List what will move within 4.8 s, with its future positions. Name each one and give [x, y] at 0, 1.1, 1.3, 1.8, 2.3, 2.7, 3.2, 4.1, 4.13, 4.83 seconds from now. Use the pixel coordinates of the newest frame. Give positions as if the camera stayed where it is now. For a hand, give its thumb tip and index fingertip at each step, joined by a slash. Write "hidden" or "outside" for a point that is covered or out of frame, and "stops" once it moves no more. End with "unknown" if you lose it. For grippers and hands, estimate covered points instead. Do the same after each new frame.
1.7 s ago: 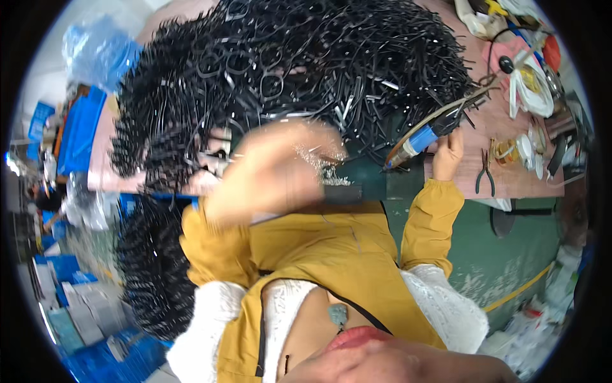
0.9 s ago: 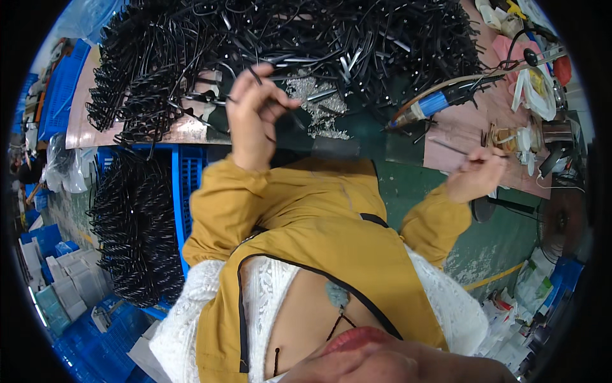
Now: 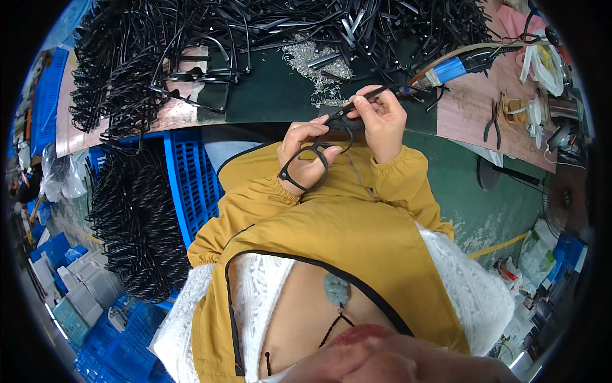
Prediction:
blue and black electric screwdriver: [449, 70] [449, 70] [449, 70] [449, 70] [449, 70] [449, 70] [449, 70] [422, 66] [421, 66] [417, 70]
black eyeglass frame front: [319, 150] [267, 123] [270, 120] [215, 104] [333, 167] [335, 164] [338, 162] [321, 147] stops
black eyeglass temple arm: [365, 97] [332, 139] [337, 138] [260, 147] [319, 194] [315, 203] [351, 223] [295, 229] stops
black eyeglass temple arm: hidden [279, 24] [300, 42] [391, 108] [375, 103] [379, 103] [362, 100] [271, 88] [268, 88] [271, 79]
left hand: [339, 152]/[320, 129] [257, 91]/[282, 96] [255, 91]/[284, 95] [192, 83]/[226, 87] [341, 146]/[360, 148] [340, 142]/[361, 142] [342, 141]/[359, 144] [315, 117]/[335, 122] [316, 119]/[336, 124] [324, 119]/[339, 118]
right hand: [355, 97]/[357, 92] [306, 19]/[309, 16] [335, 48]/[338, 43] [371, 112]/[367, 107] [354, 116]/[354, 108] [357, 113]/[356, 107] [351, 111]/[352, 108] [456, 65]/[423, 45] [455, 64]/[422, 45] [447, 64]/[416, 50]

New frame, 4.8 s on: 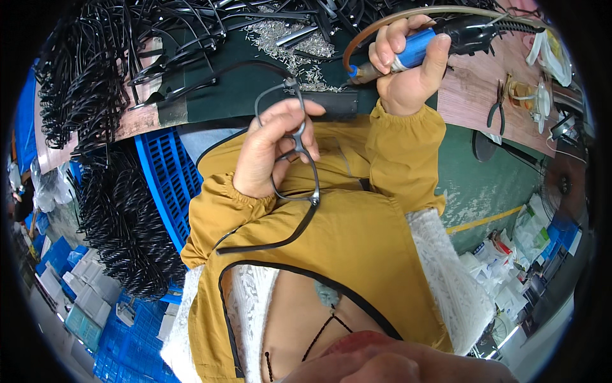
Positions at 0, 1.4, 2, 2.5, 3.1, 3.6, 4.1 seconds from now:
blue and black electric screwdriver: [417, 48] [394, 30] [401, 46] [394, 57] [367, 50] [436, 52] [445, 47]
black eyeglass frame front: [298, 143] [294, 133] [297, 159] [294, 160] [295, 154] [255, 148] [109, 119]
black eyeglass temple arm: [274, 244] [259, 227] [366, 138] [361, 138] [357, 143] [374, 158] hidden
black eyeglass temple arm: [232, 67] [262, 60] [333, 234] [327, 236] [331, 225] [307, 138] hidden
left hand: [299, 111]/[320, 106] [285, 107]/[315, 98] [315, 143]/[320, 132] [311, 143]/[315, 135] [308, 138]/[312, 129] [280, 137]/[273, 129] [129, 107]/[80, 125]
right hand: [456, 44]/[416, 23] [441, 1]/outside [452, 37]/[391, 12] [439, 58]/[376, 45] [408, 5]/[366, 11] [468, 34]/[423, 22] [459, 31]/[444, 18]

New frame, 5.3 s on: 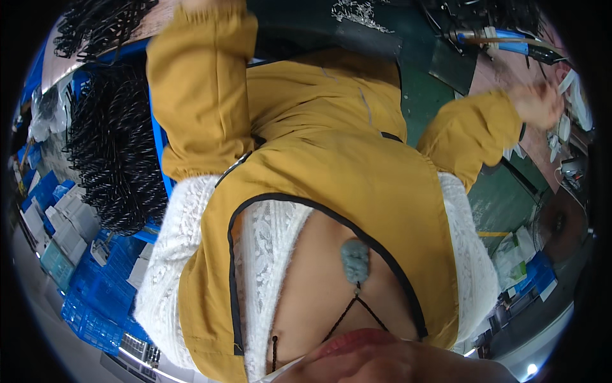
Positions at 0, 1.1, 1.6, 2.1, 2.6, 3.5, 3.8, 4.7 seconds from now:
blue and black electric screwdriver: [512, 43] [512, 43] [512, 43] [512, 43] [512, 43] [512, 43] [513, 42] [491, 43]
black eyeglass frame front: hidden [330, 65] [343, 74] [317, 35] [293, 21] [350, 81] [366, 63] [359, 96]
black eyeglass temple arm: hidden [433, 34] [414, 42] [415, 37] [353, 63] [356, 90] [378, 56] [340, 101]
black eyeglass temple arm: hidden hidden hidden hidden outside [397, 10] [380, 11] [332, 8]
right hand: [553, 85]/[559, 92] [399, 30]/[402, 26] [390, 34]/[394, 33] [392, 39]/[389, 20] outside [388, 31]/[390, 24] [528, 54]/[523, 40] [490, 25]/[479, 18]

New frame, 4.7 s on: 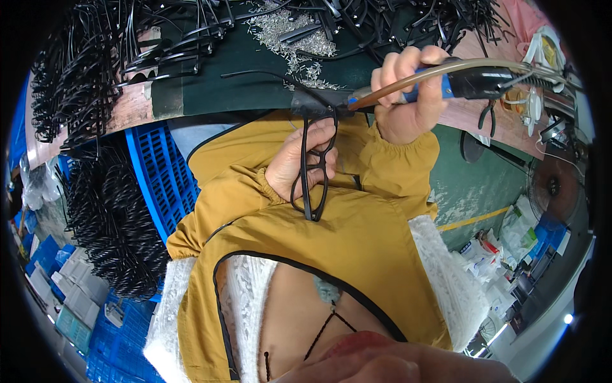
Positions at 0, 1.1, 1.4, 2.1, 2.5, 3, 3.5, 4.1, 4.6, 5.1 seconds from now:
blue and black electric screwdriver: [432, 84] [412, 46] [418, 44] [416, 56] [419, 58] [412, 56] [422, 76] [422, 76] [409, 52] [401, 43]
black eyeglass frame front: [320, 158] [281, 121] [266, 94] [312, 155] [307, 160] [310, 159] [306, 159] stops
black eyeglass temple arm: [304, 168] [280, 114] [281, 98] [372, 136] [367, 133] [368, 133] [381, 137] [377, 137] [370, 140] [369, 142]
black eyeglass temple arm: [279, 77] [220, 24] [218, 58] [353, 218] [346, 222] stops
left hand: [328, 124]/[335, 126] [256, 106]/[296, 80] [277, 103]/[277, 68] [315, 143]/[335, 121] [313, 148]/[328, 121] [314, 150]/[331, 125] [313, 145]/[330, 120] [312, 143]/[328, 122] stops
right hand: [428, 68]/[417, 61] [414, 28]/[401, 24] [421, 25]/[410, 26] [420, 29]/[404, 13] [420, 35]/[405, 21] [413, 28]/[401, 15] [368, 106]/[362, 109] [387, 98]/[380, 87] [420, 37]/[396, 8] [398, 21]/[387, 21]

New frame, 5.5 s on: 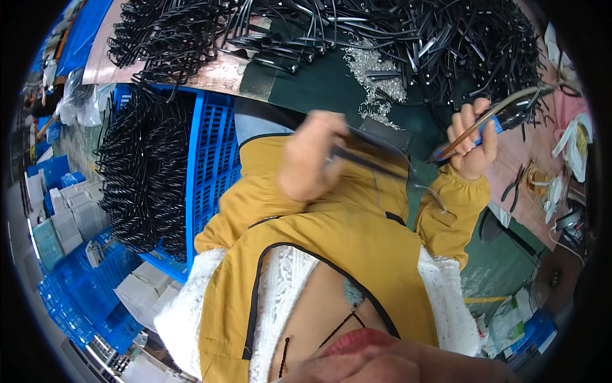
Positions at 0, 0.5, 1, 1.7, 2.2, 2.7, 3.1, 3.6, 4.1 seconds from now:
blue and black electric screwdriver: [483, 131] [493, 123] [492, 122] [491, 114] [497, 130] stops
black eyeglass frame front: [333, 146] [209, 47] hidden hidden hidden hidden hidden hidden hidden
black eyeglass frame front: hidden hidden hidden hidden outside [330, 80] [344, 143] [353, 157] [310, 121]
black eyeglass temple arm: hidden hidden hidden hidden [479, 138] [496, 188] [418, 133] [426, 134] [375, 160]
bunch of assembled black eyeglasses: [273, 48] [273, 48] [276, 59] outside hidden hidden hidden hidden hidden
left hand: [328, 139]/[333, 124] [227, 56]/[202, 30] [304, 59]/[290, 60] outside outside [319, 60]/[345, 57] [357, 153]/[343, 122] [369, 172]/[357, 142] [311, 95]/[327, 90]
right hand: [491, 122]/[477, 111] [499, 113]/[492, 105] [499, 112]/[493, 106] [490, 103]/[482, 92] [495, 128]/[498, 127] [498, 179]/[500, 178] [403, 128]/[406, 126] [397, 123]/[400, 121] [332, 45]/[314, 31]

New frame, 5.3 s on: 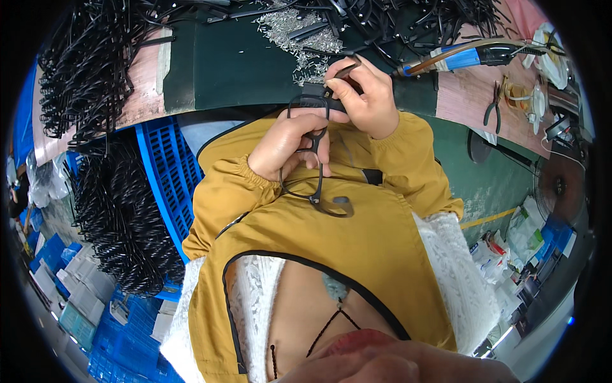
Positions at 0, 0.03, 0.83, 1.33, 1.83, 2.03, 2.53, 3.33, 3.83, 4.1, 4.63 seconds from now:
blue and black electric screwdriver: [461, 56] [461, 56] [461, 56] [427, 35] [440, 54] [432, 75] [422, 64] [420, 56] [413, 42] [418, 46] [395, 36]
black eyeglass frame front: [315, 146] [315, 145] [325, 124] [318, 137] [332, 149] [331, 149] [333, 150] [311, 147] [306, 135] [307, 143] [303, 143]
black eyeglass temple arm: [337, 212] [334, 211] [348, 223] [280, 232] [251, 182] [248, 181] [248, 179] [379, 139] [378, 141] [377, 140] [372, 143]
black eyeglass temple arm: [344, 72] [344, 71] [346, 60] [263, 50] [299, 68] [298, 67] [302, 68] [345, 216] [339, 201] [344, 207] [333, 216]
left hand: [320, 116]/[344, 116] [321, 117]/[344, 117] [325, 88]/[325, 66] [317, 112]/[339, 110] [338, 114]/[349, 116] [337, 113]/[349, 115] [338, 115]/[353, 120] [319, 137]/[335, 123] [324, 125]/[333, 117] [329, 128]/[335, 117] [324, 127]/[329, 120]
right hand: [330, 82]/[330, 74] [330, 81]/[330, 74] [491, 74]/[484, 56] [445, 14]/outside [452, 45]/[434, 29] [436, 71]/[421, 47] [427, 56]/[413, 50] [417, 46]/[403, 35] [411, 28]/[397, 27] [415, 30]/[402, 17] [394, 25]/[383, 24]

